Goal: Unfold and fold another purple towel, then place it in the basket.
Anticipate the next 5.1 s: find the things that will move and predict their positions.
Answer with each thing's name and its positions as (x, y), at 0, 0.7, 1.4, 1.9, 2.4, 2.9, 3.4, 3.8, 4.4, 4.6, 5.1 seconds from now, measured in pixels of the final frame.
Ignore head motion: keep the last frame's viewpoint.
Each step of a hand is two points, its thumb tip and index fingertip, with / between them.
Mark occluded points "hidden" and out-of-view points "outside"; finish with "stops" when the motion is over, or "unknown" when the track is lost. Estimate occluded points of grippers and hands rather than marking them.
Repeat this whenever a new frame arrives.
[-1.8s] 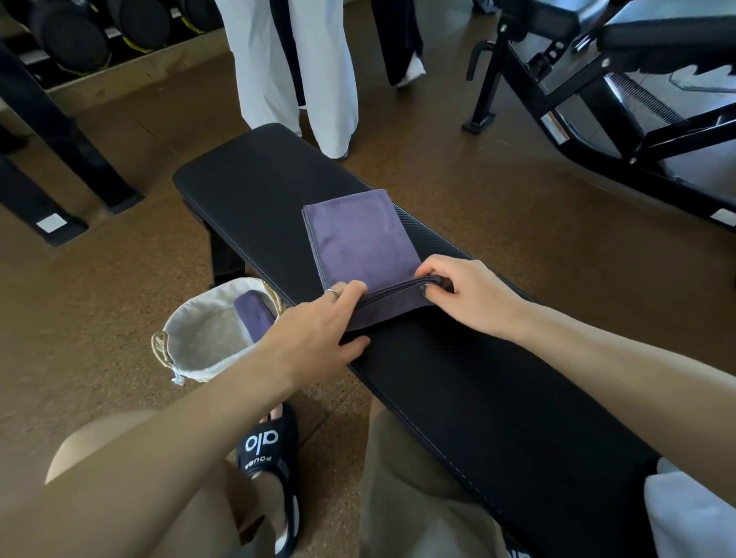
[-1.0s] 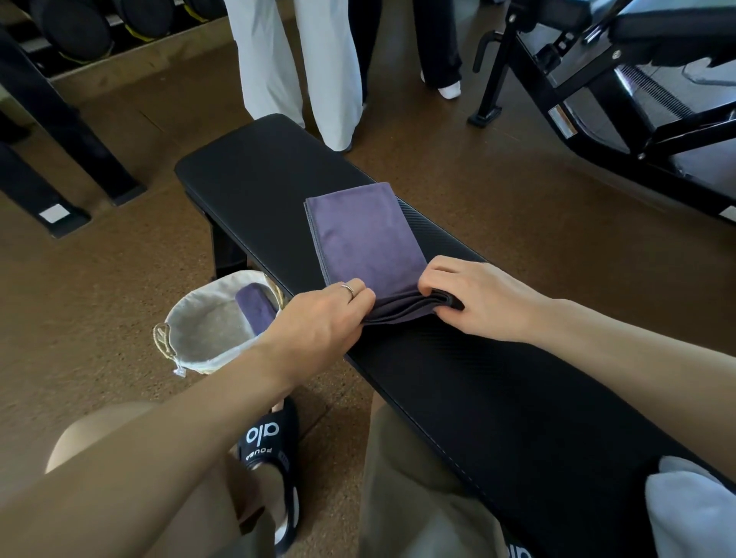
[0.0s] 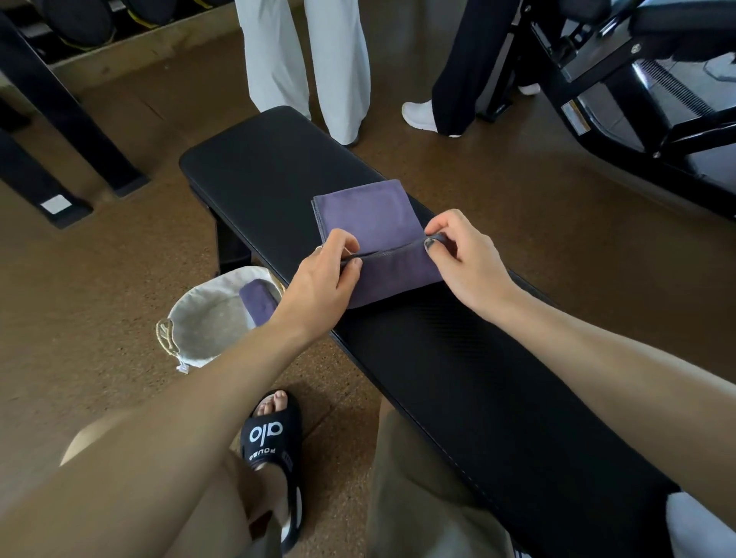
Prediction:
left hand: (355, 257)/(356, 255) (347, 261)/(338, 271) (355, 285)/(369, 282) (362, 308)/(363, 290) (350, 290)/(350, 278) (352, 253)/(345, 256) (345, 253)/(338, 259) (346, 262)/(325, 261) (358, 297)/(352, 269) (349, 283)/(348, 268) (341, 249)/(326, 254)
right hand: (429, 239)/(426, 227) (428, 250)/(427, 246) (424, 252)/(422, 251) (440, 296)/(408, 271) (422, 252)/(410, 248) (421, 241)/(423, 225) (414, 230)/(426, 227) (411, 231)/(426, 227) (430, 274)/(409, 240) (420, 265)/(404, 241) (396, 218)/(401, 234)

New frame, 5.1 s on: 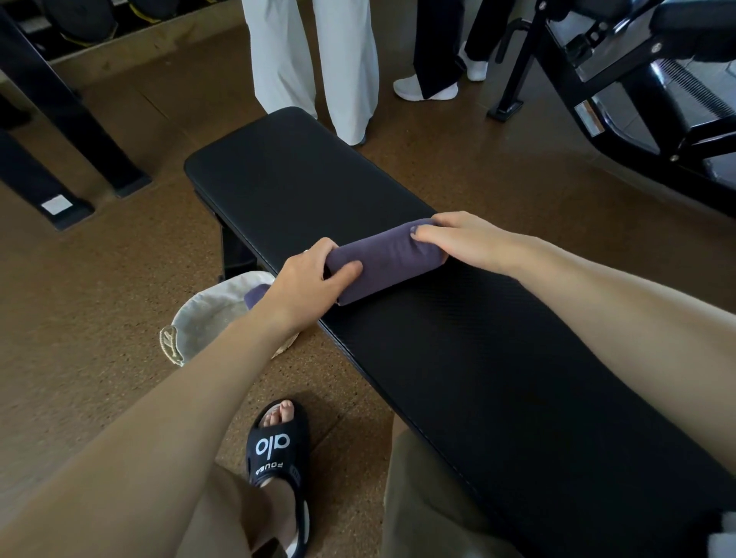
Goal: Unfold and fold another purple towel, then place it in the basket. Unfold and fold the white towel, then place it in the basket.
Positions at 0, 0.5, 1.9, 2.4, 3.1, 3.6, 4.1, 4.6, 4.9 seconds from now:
purple towel: (385, 261) (370, 293) (215, 317) (240, 328) stops
white towel: (723, 547) (723, 547) (723, 547) (723, 547) (723, 547) (723, 547) (723, 547) (723, 547) outside
left hand: (356, 263)/(340, 268) (341, 287)/(321, 292) (210, 295)/(202, 286) (237, 312)/(224, 305) (243, 320)/(232, 312) (240, 326)/(237, 306) (241, 259)/(245, 237) (629, 470)/(635, 405) outside
right hand: (414, 230)/(418, 246) (400, 260)/(414, 276) (223, 321)/(233, 319) (244, 327)/(259, 314) (245, 327)/(253, 325) (247, 329)/(254, 327) (246, 263)/(244, 260) (677, 362)/(654, 365) outside

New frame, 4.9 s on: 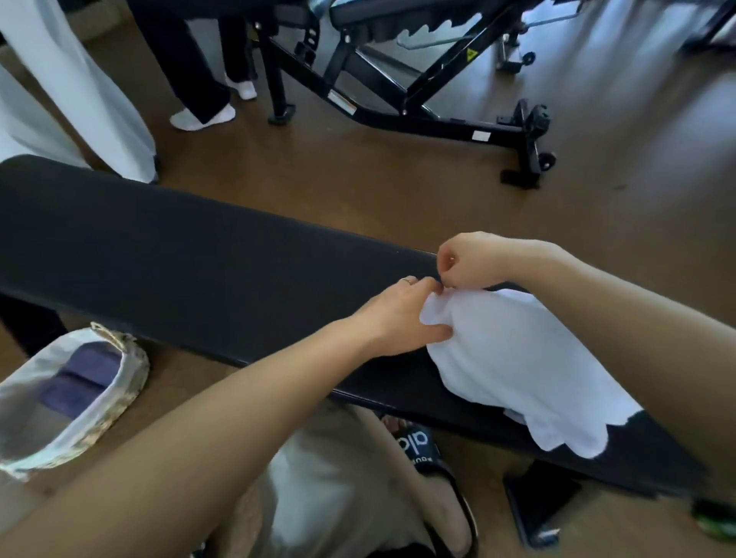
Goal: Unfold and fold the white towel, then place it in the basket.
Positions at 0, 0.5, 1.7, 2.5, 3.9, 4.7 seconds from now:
white towel: (523, 362) (518, 347) (435, 319) (294, 310) (217, 265) (213, 180)
grey towel: hidden hidden (414, 232) (453, 322) (505, 350) (505, 350)
left hand: (450, 327)/(441, 300) (410, 270)/(414, 268) (345, 208)/(371, 207) (189, 168)/(215, 166) (133, 203)/(109, 206) (32, 168)/(53, 163)
right hand: (444, 280)/(442, 281) (440, 267)/(430, 269) (417, 276)/(409, 275) (388, 310)/(383, 296) (258, 215)/(277, 206) (279, 250)/(282, 243)

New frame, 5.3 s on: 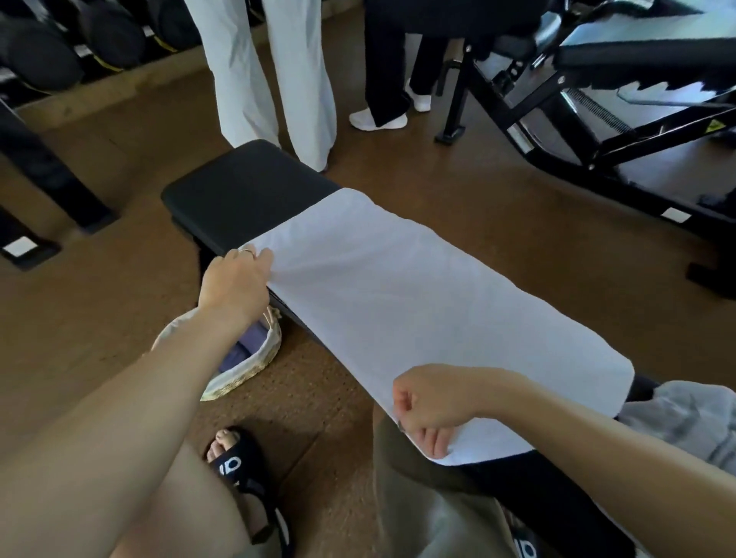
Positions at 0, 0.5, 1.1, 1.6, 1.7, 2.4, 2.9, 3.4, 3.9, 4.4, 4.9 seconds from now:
white towel: (431, 316) (406, 335) (389, 319) (372, 303) (376, 305) (376, 286) (399, 309) (401, 314) (400, 319) (401, 312) (397, 313)
left hand: (249, 276)/(260, 269) (249, 250)/(236, 240) (215, 254)/(217, 252) (195, 247)/(196, 242) (200, 253)/(194, 242) (481, 395)/(457, 359) (486, 464)/(492, 463) (488, 495)/(485, 480) (496, 508)/(488, 495) (492, 495)/(519, 413) (403, 310)/(391, 267)
right hand: (423, 419)/(419, 418) (373, 207)/(373, 197) (346, 177)/(344, 170) (330, 167)/(326, 173) (332, 168)/(331, 182) (487, 283)/(488, 267) (548, 310)/(543, 301) (571, 318)/(564, 312) (578, 322)/(572, 308) (516, 318)/(526, 294) (454, 295)/(464, 270)

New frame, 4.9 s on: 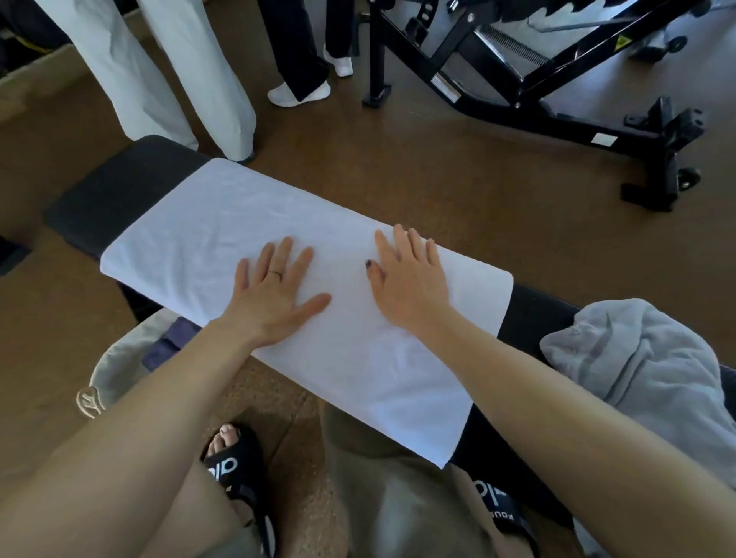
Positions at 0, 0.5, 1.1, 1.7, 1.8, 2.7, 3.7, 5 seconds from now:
white towel: (322, 293) (318, 289) (327, 296) (326, 296) (325, 295) (326, 301) (319, 303) (305, 302)
left hand: (324, 290)/(308, 247) (399, 353)/(394, 281) (438, 449)/(475, 405) (410, 323)/(400, 275) (382, 299)/(368, 256) (339, 239)/(348, 214) (220, 164)/(207, 145) (115, 263)/(114, 271)
right hand: (376, 263)/(384, 235) (421, 272)/(426, 245) (439, 279)/(449, 250) (423, 268)/(431, 235) (419, 277)/(425, 245) (353, 232)/(364, 214) (316, 210)/(330, 219) (226, 207)/(235, 187)

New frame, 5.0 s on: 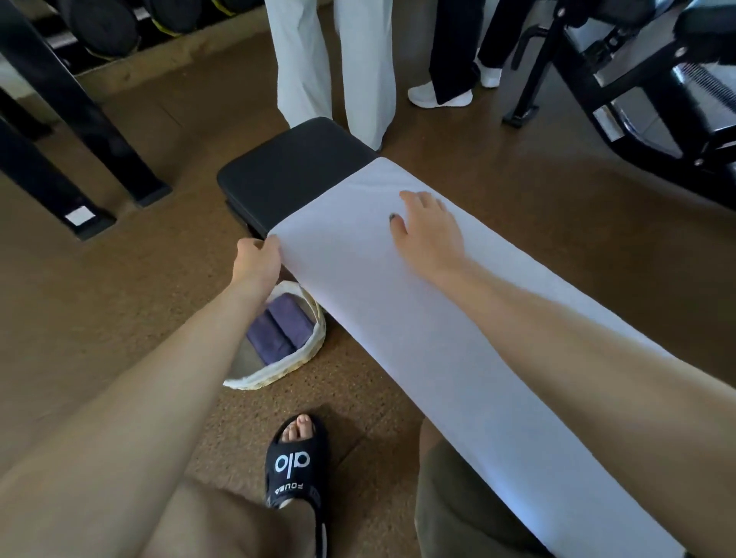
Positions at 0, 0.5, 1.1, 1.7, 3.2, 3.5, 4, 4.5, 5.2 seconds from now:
white towel: (443, 334) (444, 323) (436, 304) (492, 342) (504, 373) (488, 356) (463, 328) (462, 327) (468, 331)
left hand: (274, 240)/(265, 245) (264, 238)/(267, 238) (250, 218)/(242, 208) (388, 237)/(386, 222) (367, 335)/(372, 334) (350, 315)/(345, 311) (355, 310)/(329, 311) (422, 408)/(433, 399) (465, 448)/(459, 423)
right hand: (397, 214)/(406, 194) (397, 165)/(405, 157) (389, 127)/(378, 126) (498, 85)/(497, 106) (505, 228)/(506, 232) (487, 210)/(484, 205) (504, 217)/(505, 217) (575, 279)/(569, 282) (617, 291)/(604, 288)

